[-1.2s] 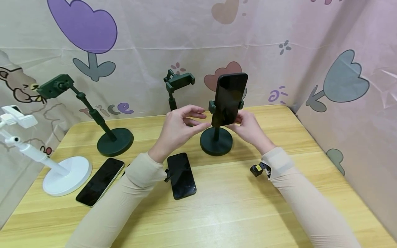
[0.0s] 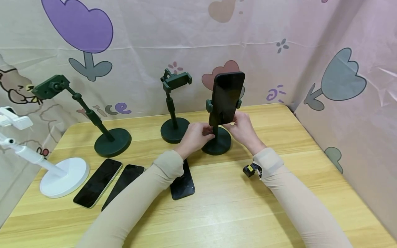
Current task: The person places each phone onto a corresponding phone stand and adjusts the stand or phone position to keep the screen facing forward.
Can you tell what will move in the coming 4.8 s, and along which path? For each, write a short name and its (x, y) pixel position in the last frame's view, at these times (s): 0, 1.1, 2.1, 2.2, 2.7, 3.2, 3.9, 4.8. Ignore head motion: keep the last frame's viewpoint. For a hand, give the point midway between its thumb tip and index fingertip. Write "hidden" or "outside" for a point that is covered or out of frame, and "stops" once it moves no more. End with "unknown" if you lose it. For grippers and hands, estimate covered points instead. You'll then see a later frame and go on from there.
dark green stand with black phone: (216, 124) (235, 115) (240, 113) stops
left hand: (211, 133) (229, 125) (234, 125) (234, 125) (226, 123) (212, 122) (188, 126) (162, 122)
right hand: (217, 121) (239, 114) (243, 112) (243, 112) (237, 117) (226, 119) (207, 116) (187, 105)

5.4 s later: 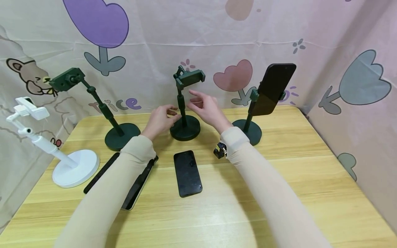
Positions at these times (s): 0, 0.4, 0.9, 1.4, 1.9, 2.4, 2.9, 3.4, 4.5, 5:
dark green phone stand: (181, 104) (182, 104) (185, 106) (191, 110) (196, 114) (199, 118) stops
left hand: (175, 112) (179, 113) (183, 114) (189, 117) (194, 123) (197, 129) (198, 131) (198, 131) (175, 144) (169, 154)
right hand: (183, 96) (176, 96) (180, 97) (186, 100) (193, 105) (196, 110) (197, 113) (197, 114) (195, 133) (187, 165)

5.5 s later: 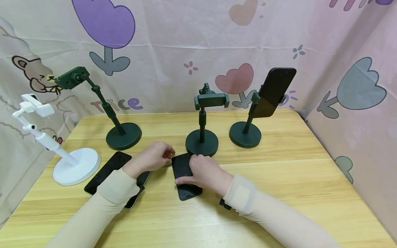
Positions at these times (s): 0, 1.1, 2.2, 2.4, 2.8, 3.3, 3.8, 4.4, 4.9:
black smartphone: (185, 175) (185, 176) (187, 175) (187, 173) (187, 169) (188, 163) (189, 154) (193, 148) (198, 144)
left hand: (168, 159) (166, 167) (167, 168) (167, 165) (168, 159) (170, 151) (170, 144) stops
right hand: (181, 177) (180, 181) (183, 177) (183, 175) (182, 170) (182, 161) (185, 151) (188, 145) (192, 140)

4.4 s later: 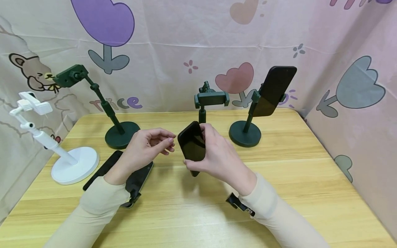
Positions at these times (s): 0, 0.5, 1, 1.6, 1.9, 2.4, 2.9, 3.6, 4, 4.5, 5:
black smartphone: (193, 147) (198, 142) (207, 136) (213, 129) (221, 124) (230, 114) (234, 101) (240, 77) (239, 71) (233, 75) (231, 74)
left hand: (169, 141) (169, 141) (171, 142) (176, 137) (179, 122) (187, 106) (193, 103) (195, 102) stops
right hand: (188, 144) (192, 139) (201, 130) (210, 123) (217, 120) (225, 101) (230, 91) (235, 67) (234, 59) (227, 66) (225, 64)

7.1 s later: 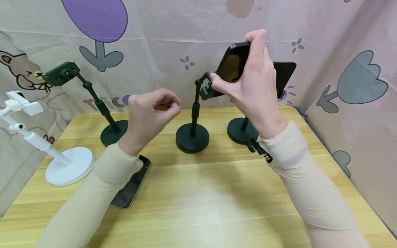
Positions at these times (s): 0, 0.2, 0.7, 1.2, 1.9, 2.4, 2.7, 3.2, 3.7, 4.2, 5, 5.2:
dark green phone stand: (195, 112) (189, 116) (190, 119) (188, 118) (189, 118) (190, 119) (189, 118) (189, 118) (188, 117) (188, 116) (190, 116) (191, 116)
black smartphone: (230, 70) (217, 72) (216, 72) (211, 71) (210, 77) (210, 80) (209, 82) (209, 84) (205, 85) (200, 85) stops
right hand: (218, 58) (212, 61) (210, 61) (204, 61) (202, 69) (202, 73) (201, 76) (201, 78) (205, 80) (204, 105) (184, 121) (186, 119)

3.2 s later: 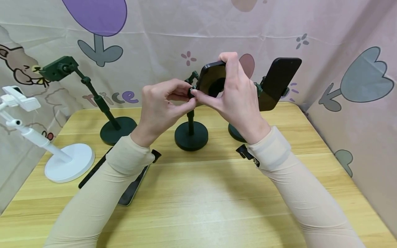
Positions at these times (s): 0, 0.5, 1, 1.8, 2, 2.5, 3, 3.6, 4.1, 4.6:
dark green phone stand: (190, 116) (189, 115) (189, 114) (191, 114) (192, 114) (200, 114) (205, 112) (206, 110) stops
black smartphone: (212, 81) (207, 81) (202, 82) (204, 84) (203, 82) (209, 76) (215, 74) stops
left hand: (189, 92) (185, 93) (181, 93) (182, 93) (183, 92) (190, 87) (197, 83) (197, 82) (194, 81) (193, 83)
right hand: (203, 74) (207, 77) (206, 102) (185, 119) (186, 116) (195, 112) (200, 110) (202, 110) (198, 109) (199, 109)

